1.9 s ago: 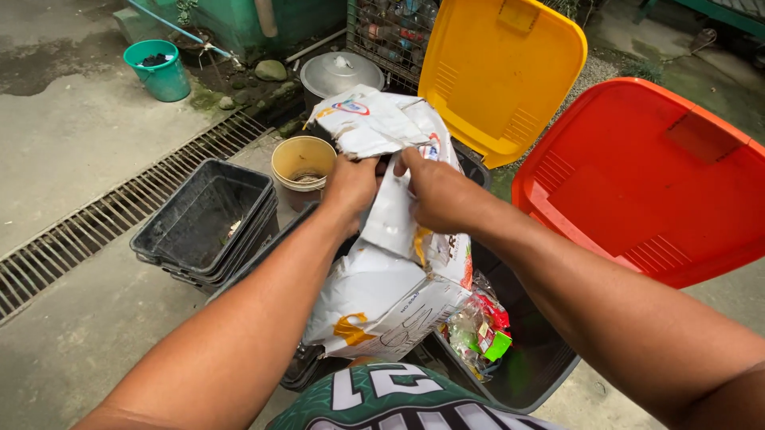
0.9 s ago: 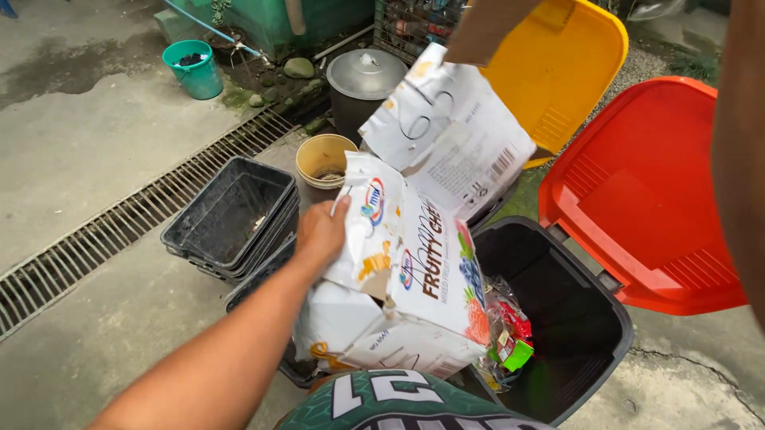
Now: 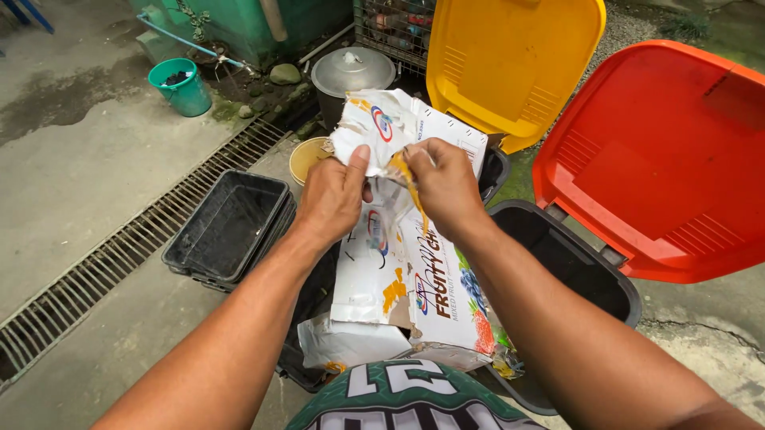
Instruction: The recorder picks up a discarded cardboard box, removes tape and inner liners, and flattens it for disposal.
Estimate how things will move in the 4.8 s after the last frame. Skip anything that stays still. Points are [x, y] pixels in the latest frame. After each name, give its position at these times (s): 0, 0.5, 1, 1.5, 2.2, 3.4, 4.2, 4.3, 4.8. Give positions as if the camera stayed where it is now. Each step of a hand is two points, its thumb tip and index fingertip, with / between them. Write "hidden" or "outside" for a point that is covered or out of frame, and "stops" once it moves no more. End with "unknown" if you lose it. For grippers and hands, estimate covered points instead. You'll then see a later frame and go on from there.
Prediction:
white Fruity Chew cardboard box: [412, 257] [394, 246] [363, 238] [288, 234] [301, 238] [287, 225] [282, 223] [279, 221] [294, 244]
white cardboard flap with logo: [373, 131] [309, 167] [124, 114] [101, 194] [200, 240] [195, 237] [193, 241] stops
clear and yellow tape strip: [406, 179] [570, 88] [506, 216] [477, 221] [416, 206] hidden hidden hidden hidden
clear and yellow tape strip: hidden hidden hidden hidden hidden [302, 252] [307, 231] [314, 234] [403, 228]
left hand: [360, 148]/[362, 192] [260, 186]/[274, 221] [44, 158]/[78, 160] [83, 170]/[110, 198] [281, 233]/[281, 266] [293, 240]/[293, 235] [298, 243]/[294, 236] [305, 241]/[302, 237] [273, 247]/[268, 248]
right hand: [406, 152]/[400, 162] [586, 52]/[575, 55] [541, 188]/[531, 188] [494, 211]/[496, 211] [450, 201]/[456, 204] [293, 262]/[299, 242] [317, 288]/[306, 270] [316, 278]/[317, 267] [492, 249]/[500, 249]

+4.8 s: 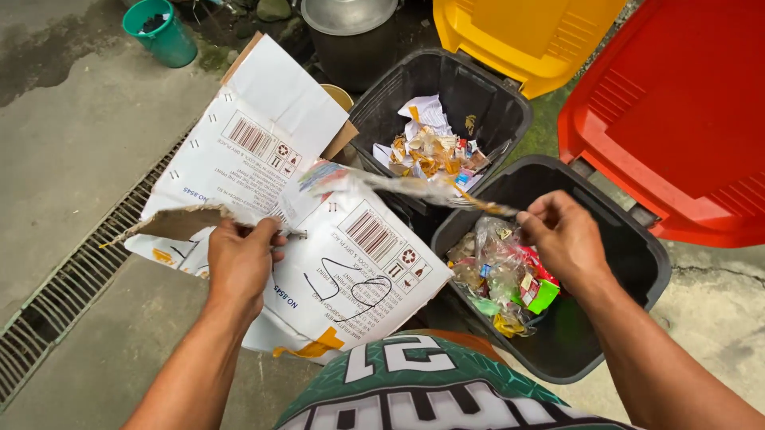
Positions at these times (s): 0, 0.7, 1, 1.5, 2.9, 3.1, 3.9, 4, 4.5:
white Fruity Chew cardboard box: [299, 215] [309, 198] [293, 208] [305, 215] [311, 219] [305, 218] [298, 216] [297, 208] [307, 211]
white cardboard flap with logo: [191, 225] [240, 217] [214, 236] [234, 238] [224, 262] [222, 260] [226, 248] [226, 243] [236, 239]
clear and yellow tape strip: [418, 189] [409, 190] [435, 71] [533, 293] hidden hidden hidden hidden hidden
crumpled wad of yellow tape: [430, 153] [430, 153] [430, 153] [430, 153] [435, 146] [434, 144] [550, 216] [551, 253] [535, 290]
left hand: [276, 220]/[271, 221] [304, 248]/[298, 240] [290, 262]/[281, 258] [305, 271]/[295, 269] [297, 294]/[285, 294] [295, 291]/[281, 291] [297, 279]/[291, 281] [298, 276]/[292, 276] [304, 272]/[293, 269]
right hand: [520, 210]/[529, 210] [382, 167]/[387, 170] [464, 63]/[464, 68] [551, 282]/[558, 283] [434, 162]/[452, 140] [448, 144]/[451, 136] [574, 222]/[571, 212] [567, 234]/[563, 231] [566, 245]/[577, 247]

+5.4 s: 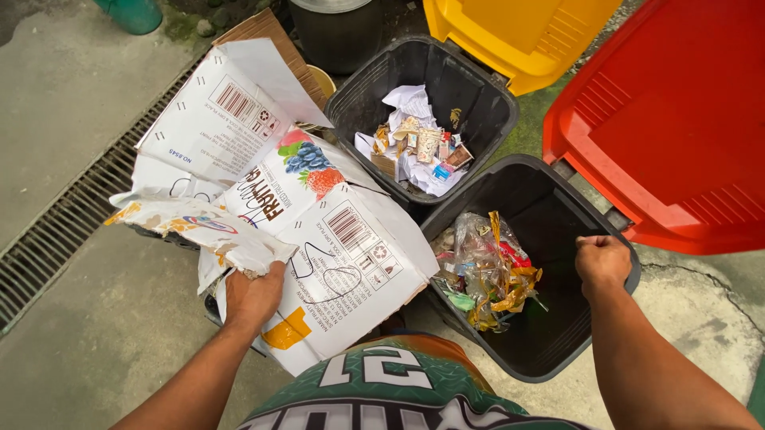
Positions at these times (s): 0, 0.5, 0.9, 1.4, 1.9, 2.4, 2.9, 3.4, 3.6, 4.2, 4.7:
white Fruity Chew cardboard box: [285, 201] [283, 199] [280, 207] [285, 201] [285, 197] [277, 222] [284, 273] [308, 297] [313, 289] [296, 251] [335, 276]
white cardboard flap with logo: [206, 229] [193, 245] [191, 259] [192, 252] [207, 229] [227, 216] [303, 242] [298, 265] [326, 250] [459, 270] [405, 222]
small brownish tape scrap: [382, 137] [382, 137] [385, 118] [399, 101] [509, 243] hidden hidden hidden hidden hidden hidden
left hand: [278, 265]/[268, 262] [268, 287]/[263, 285] [268, 303]/[263, 303] [270, 296]/[262, 291] [268, 265]/[268, 261] [333, 286]/[319, 254] [150, 187]/[122, 168] [204, 198]/[192, 214] [208, 223]/[191, 232] [30, 157]/[21, 172] [88, 197]/[56, 180]
right hand: [575, 235]/[580, 245] [414, 150]/[417, 141] [382, 144]/[384, 135] [407, 104]/[413, 103] [512, 227]/[540, 213] [222, 226]/[223, 173] [316, 223]/[280, 204] [307, 244]/[308, 221] [298, 227]/[308, 217] [461, 218]/[460, 205] [454, 216]/[445, 198]

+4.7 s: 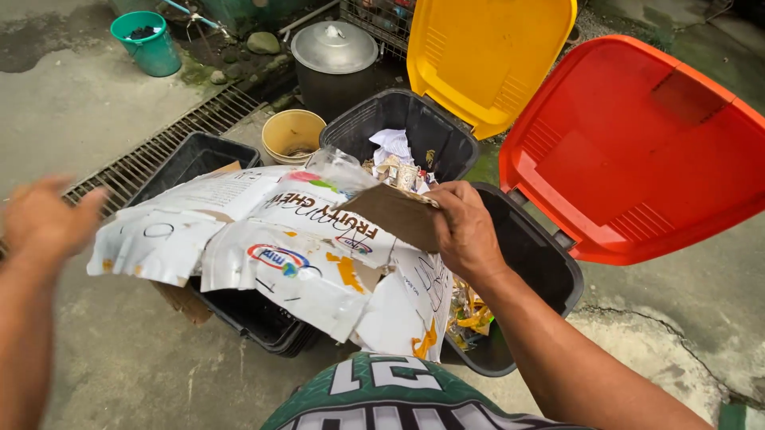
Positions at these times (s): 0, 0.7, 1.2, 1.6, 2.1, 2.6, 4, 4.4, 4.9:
white Fruity Chew cardboard box: [311, 233] [311, 233] [311, 233] [311, 233] [311, 233] [311, 233] [327, 262] [331, 262] [335, 229]
white cardboard flap with logo: [394, 215] [392, 199] [410, 205] [425, 215] [493, 162] [398, 168] [398, 168] [398, 168] hidden
clear tape strip: hidden hidden [450, 213] [359, 216] [258, 303] [388, 228] [489, 272] [482, 257] [482, 257]
left hand: [111, 188]/[83, 172] [391, 227]/[394, 239] [386, 211]/[391, 227] [295, 206]/[315, 228] [239, 218]/[253, 233] [370, 226]/[366, 195] [260, 311]/[239, 320] [261, 304]/[250, 316] [251, 278]/[256, 272]
right hand: [434, 211]/[427, 196] [403, 206]/[403, 213] [471, 207]/[463, 225] [504, 227]/[497, 234] [548, 155]/[534, 161] [425, 188]/[411, 201] [490, 300]/[497, 288] [493, 302]/[492, 296] [388, 286]/[405, 258]

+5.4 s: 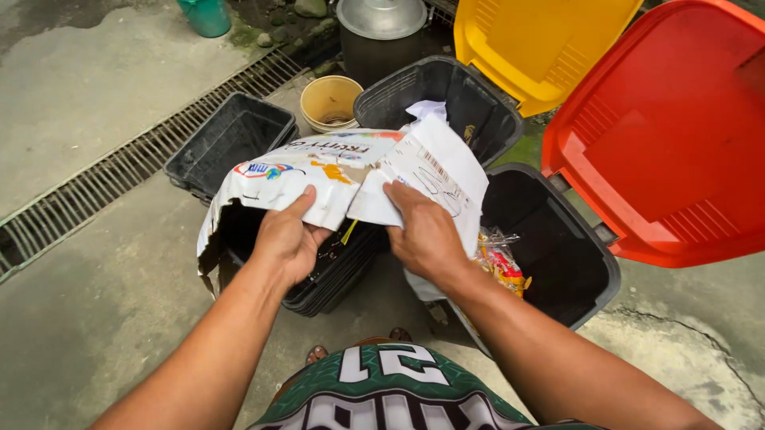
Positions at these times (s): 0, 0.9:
white Fruity Chew cardboard box: [353, 173] [373, 162]
left hand: [309, 188]/[317, 179] [350, 167]/[357, 158]
right hand: [393, 227]/[391, 185] [403, 228]/[413, 183]

